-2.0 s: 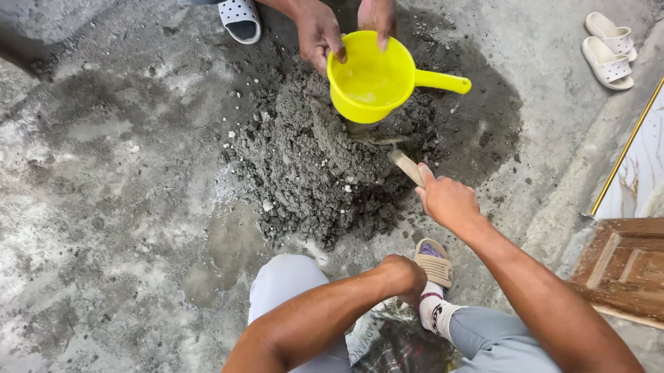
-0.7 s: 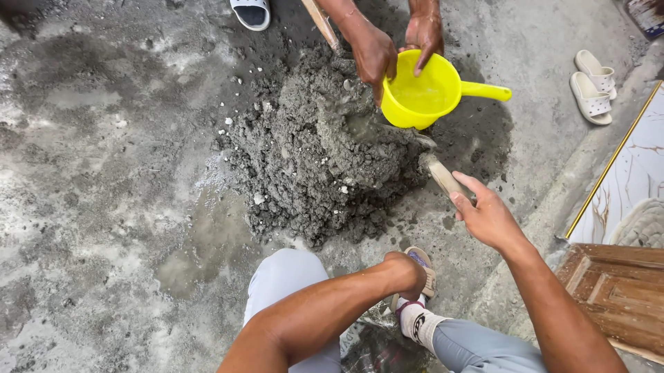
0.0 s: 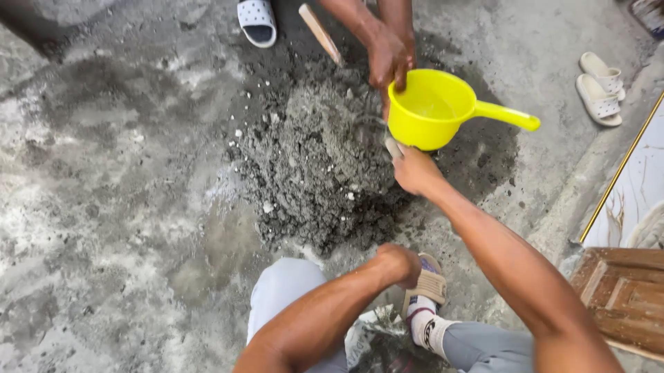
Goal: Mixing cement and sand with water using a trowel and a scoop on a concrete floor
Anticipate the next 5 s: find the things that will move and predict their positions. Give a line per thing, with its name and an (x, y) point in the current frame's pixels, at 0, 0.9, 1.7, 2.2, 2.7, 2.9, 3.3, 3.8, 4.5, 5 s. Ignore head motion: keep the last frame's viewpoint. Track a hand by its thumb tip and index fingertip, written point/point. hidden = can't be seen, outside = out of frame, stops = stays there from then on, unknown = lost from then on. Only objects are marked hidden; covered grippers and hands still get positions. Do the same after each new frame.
wooden-handled trowel: (391, 143) (417, 153) (387, 185) (396, 180) (377, 179) (397, 174) (363, 164) (387, 164) (348, 145) (324, 176)
left hand: (407, 280)/(397, 274) (405, 282)/(405, 279) (402, 283)/(398, 277) (404, 307)/(396, 293) (415, 314)/(422, 304) (416, 317)/(417, 307) (419, 323)/(425, 303) (414, 319)/(420, 305) (415, 323)/(417, 308) (411, 310)/(412, 297)
right hand: (389, 158)/(392, 143) (445, 178)/(439, 154) (398, 209)/(402, 198) (418, 213)/(415, 197) (383, 201)/(380, 187) (422, 204)/(415, 185) (367, 178)/(376, 177) (414, 192)/(408, 169) (363, 162)/(371, 158) (336, 192)/(338, 192)

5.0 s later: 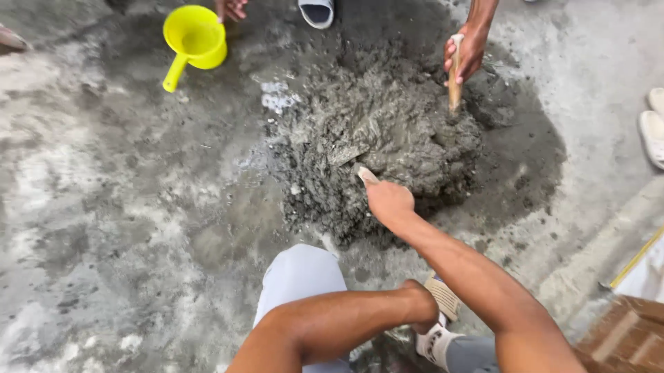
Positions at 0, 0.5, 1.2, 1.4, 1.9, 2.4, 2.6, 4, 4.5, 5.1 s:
wooden-handled trowel: (359, 169) (390, 151) (462, 171) (451, 188) (480, 183) (444, 192) (482, 198) (438, 154) (462, 173) (340, 189)
left hand: (424, 321)/(427, 308) (419, 323)/(426, 311) (426, 336)/(430, 324) (424, 329)/(432, 318) (419, 323)/(431, 313) (422, 323)/(427, 315) (426, 328)/(430, 318) (418, 331)/(433, 309) (431, 315)/(431, 302) (357, 223)/(354, 224)
right hand: (369, 188)/(370, 188) (417, 171)/(410, 165) (487, 185)/(476, 169) (462, 213)/(456, 199) (495, 213)/(494, 206) (437, 227)/(448, 204) (497, 242)/(501, 216) (460, 163)/(459, 167) (489, 206)/(487, 197) (452, 306)/(457, 249)

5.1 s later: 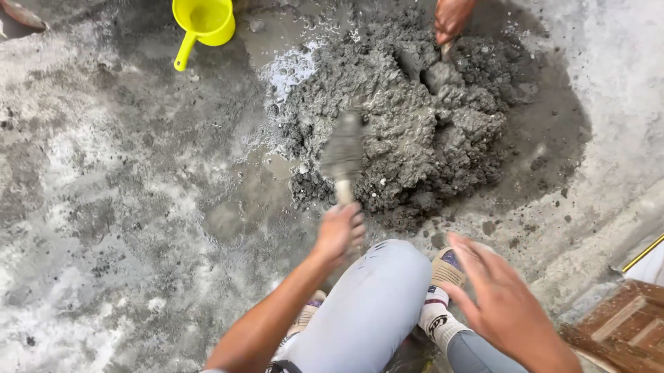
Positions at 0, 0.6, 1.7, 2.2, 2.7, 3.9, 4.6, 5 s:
wooden-handled trowel: (342, 176) (324, 187) (451, 148) (449, 147) (466, 160) (377, 154) (417, 161) (433, 176)
left hand: (358, 209)/(355, 210) (338, 209)/(327, 209) (433, 175)/(432, 165) (433, 172)/(419, 168) (448, 176)/(446, 169) (349, 173)/(352, 157) (388, 189)/(393, 177) (411, 196)/(409, 191)
right hand: (442, 290)/(450, 236) (514, 321)/(519, 271) (528, 328)/(545, 270) (512, 337)/(525, 278) (526, 344)/(550, 285) (491, 349)/(505, 284) (484, 367)/(501, 303) outside/(502, 315)

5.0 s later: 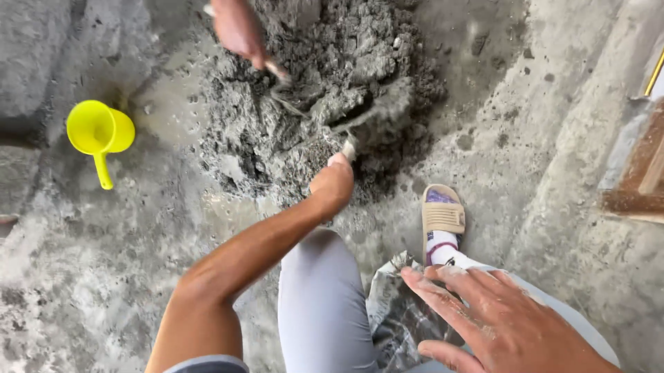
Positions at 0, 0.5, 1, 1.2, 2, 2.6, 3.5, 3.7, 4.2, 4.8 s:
wooden-handled trowel: (350, 143) (289, 162) (317, 163) (262, 161) (208, 217) (242, 165) (244, 137) (267, 158) (307, 119) (158, 128)
left hand: (340, 174)/(339, 170) (268, 209)/(274, 201) (303, 187)/(306, 177) (245, 193)/(237, 189) (190, 252)/(188, 237) (245, 199)/(238, 182) (244, 174)/(245, 153) (255, 200)/(253, 190) (307, 187)/(300, 181) outside
right hand: (425, 353)/(403, 278) (421, 335)/(399, 264) (389, 329)/(374, 259) (418, 327)/(404, 256) (402, 317)/(388, 246) (421, 337)/(401, 263) (396, 310)/(376, 239) (392, 309)/(351, 250) (349, 238)/(353, 216) (243, 288)/(235, 306)

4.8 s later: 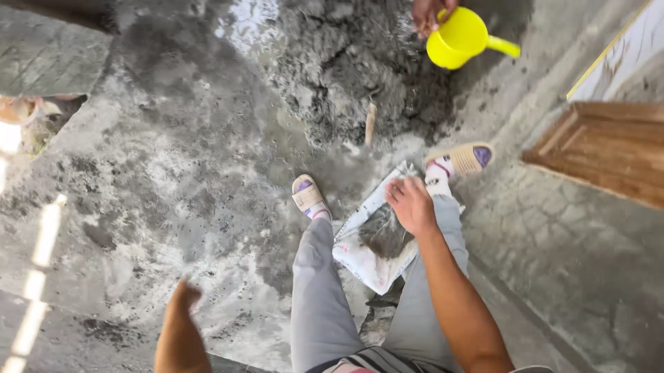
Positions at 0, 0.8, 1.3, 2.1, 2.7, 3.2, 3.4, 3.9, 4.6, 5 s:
wooden-handled trowel: (371, 109) (385, 109) (407, 117) (383, 118) (401, 127) (369, 115) (374, 123) (351, 126) (310, 147) (327, 122)
yellow plastic scoop: (459, 38) (459, 38) (459, 38) (459, 38) (459, 38) (459, 38) (459, 38) (459, 38) (459, 38) (162, 46)
left hand: (204, 292)/(195, 284) (304, 242)/(292, 232) (414, 151)/(396, 131) (383, 151)/(371, 132) (407, 147)/(399, 128) (389, 131)/(377, 115) (389, 146)/(377, 122) (358, 150)/(348, 134) (182, 103)/(144, 93) (178, 97)/(164, 91)
right hand: (410, 185)/(405, 190) (383, 116)/(370, 128) (409, 158)/(408, 125) (365, 162)/(374, 147) (362, 145)/(374, 138) (347, 135)/(350, 141) (355, 120)/(358, 126) (353, 125)/(350, 134) (306, 169)/(311, 170) (320, 139)/(331, 133)

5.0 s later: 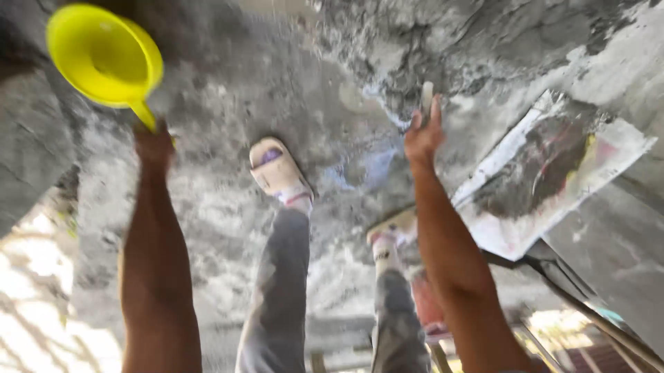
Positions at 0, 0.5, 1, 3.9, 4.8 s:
yellow plastic scoop: (106, 59) (391, 208) outside outside outside
left hand: (176, 128)/(154, 128) (363, 248)/(348, 233) (455, 340)/(448, 320) outside outside
right hand: (417, 120)/(435, 104) (402, 262)/(398, 251) (479, 370)/(477, 366) outside outside

